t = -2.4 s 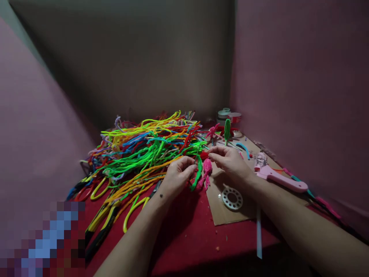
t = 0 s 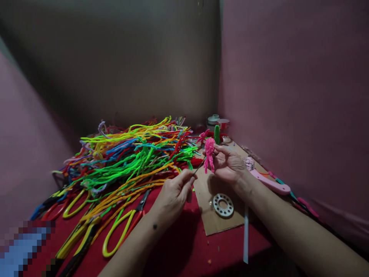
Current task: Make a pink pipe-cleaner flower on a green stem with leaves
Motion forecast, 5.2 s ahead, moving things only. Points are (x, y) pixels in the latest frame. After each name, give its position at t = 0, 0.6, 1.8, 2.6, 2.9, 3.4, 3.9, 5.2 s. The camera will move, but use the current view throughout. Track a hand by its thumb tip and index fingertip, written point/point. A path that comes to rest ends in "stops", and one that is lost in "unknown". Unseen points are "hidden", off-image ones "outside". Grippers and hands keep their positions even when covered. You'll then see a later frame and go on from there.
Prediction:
pink pipe-cleaner flower bud: (209, 149) (208, 150) (206, 159) (206, 157) (206, 156) (205, 155) (206, 154) (202, 153)
thin dark green wire stem: (198, 168) (200, 172) (198, 174) (198, 178) (196, 179) (195, 179) hidden hidden
left hand: (195, 178)/(198, 183) (197, 183)/(195, 196) (196, 183)/(193, 195) (197, 185)/(195, 197) (196, 184)/(193, 199) (193, 184)/(193, 196) (196, 181)/(190, 168) (190, 184)/(193, 188)
right hand: (213, 147)/(215, 144) (210, 148)/(213, 149) (205, 155)/(208, 156) unknown

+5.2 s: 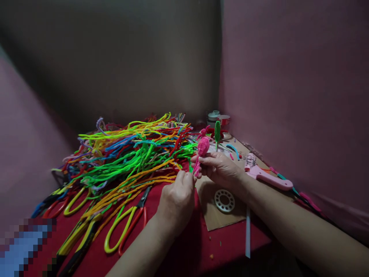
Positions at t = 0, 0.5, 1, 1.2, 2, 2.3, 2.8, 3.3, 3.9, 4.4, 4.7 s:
pink pipe-cleaner flower bud: (202, 149) (205, 148) (199, 154) (201, 156) (197, 158) (201, 157) (204, 157) (202, 160) (199, 162) (185, 155) (186, 156)
left hand: (191, 180)/(194, 184) (195, 170)/(197, 176) (200, 171)/(203, 179) (199, 174)/(202, 183) (197, 171)/(194, 177) (196, 172)/(193, 180) (199, 170)/(199, 177) (199, 172)/(198, 182) (196, 171)/(194, 179) (187, 166)/(185, 172) (187, 166)/(184, 172)
right hand: (198, 160)/(195, 159) (200, 160)/(197, 160) (195, 169)/(190, 169) (199, 169)/(194, 166) (196, 172)/(194, 171) (196, 165)/(197, 162) (196, 162)/(197, 159) (194, 170)/(195, 164) (207, 149)/(198, 152) (228, 218)/(211, 193) (229, 213)/(213, 193)

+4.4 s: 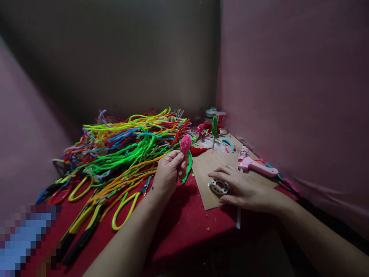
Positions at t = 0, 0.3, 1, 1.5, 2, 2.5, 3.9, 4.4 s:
pink pipe-cleaner flower bud: (186, 144) (186, 145) (196, 151) (189, 147) (176, 142) (185, 146) (193, 149) (195, 151)
tape roll with white perforated core: (220, 186) (222, 186) (215, 172) (211, 165) hidden hidden hidden (202, 168)
left hand: (188, 153)/(185, 159) (188, 154)/(185, 160) (196, 161)/(198, 164) (193, 157)/(193, 158) (181, 150)/(181, 152) (186, 152)/(185, 159) (192, 157)/(190, 164) (194, 160)/(193, 171)
right hand: (222, 199)/(208, 178) (223, 195)/(210, 179) (214, 175)/(209, 153) (205, 168)/(196, 164) (188, 161)/(192, 164) (195, 157)/(197, 163) (192, 158)/(191, 160) (194, 162)/(193, 164)

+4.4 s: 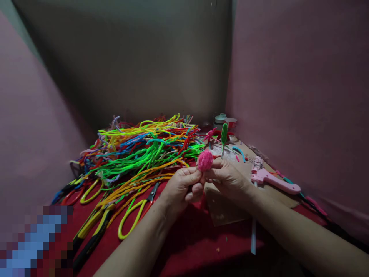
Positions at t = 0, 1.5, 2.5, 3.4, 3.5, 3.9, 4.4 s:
pink pipe-cleaner flower bud: (205, 161) (207, 155) stops
left hand: (204, 171)/(203, 182) (203, 166)/(203, 174) (206, 169)/(206, 174) (205, 170)/(205, 172) (204, 170)/(205, 174) (206, 171)/(208, 179) (205, 170)/(207, 175)
right hand: (204, 173)/(203, 175) (206, 167)/(206, 168) (206, 167)/(206, 164) (205, 164)/(204, 164) (205, 164)/(204, 164) (209, 167)/(208, 168) (205, 166)/(204, 165)

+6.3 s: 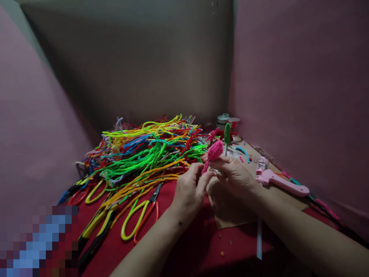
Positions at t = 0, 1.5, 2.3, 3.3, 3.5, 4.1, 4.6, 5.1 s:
right hand: (208, 165)/(208, 162) (209, 169)/(205, 165) (209, 170)/(205, 167) (208, 168)/(201, 164) (208, 167)/(203, 165) (208, 165)/(204, 164) (207, 166)/(202, 165) (210, 163)/(200, 163)

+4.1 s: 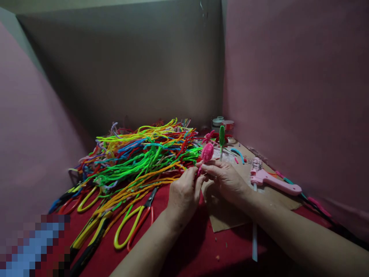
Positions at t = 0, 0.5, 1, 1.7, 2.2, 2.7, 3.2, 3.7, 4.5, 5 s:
thin dark green wire stem: hidden hidden hidden hidden hidden (192, 189) (192, 198) (195, 197) (195, 190) (196, 193)
left hand: (203, 177)/(204, 176) (205, 172)/(202, 183) (201, 172)/(203, 180) (204, 172)/(207, 177) (200, 170)/(200, 179) (200, 171)/(205, 181) (204, 174)/(206, 182) (203, 175)/(205, 182) (201, 173)/(198, 176) (202, 174)/(199, 182)

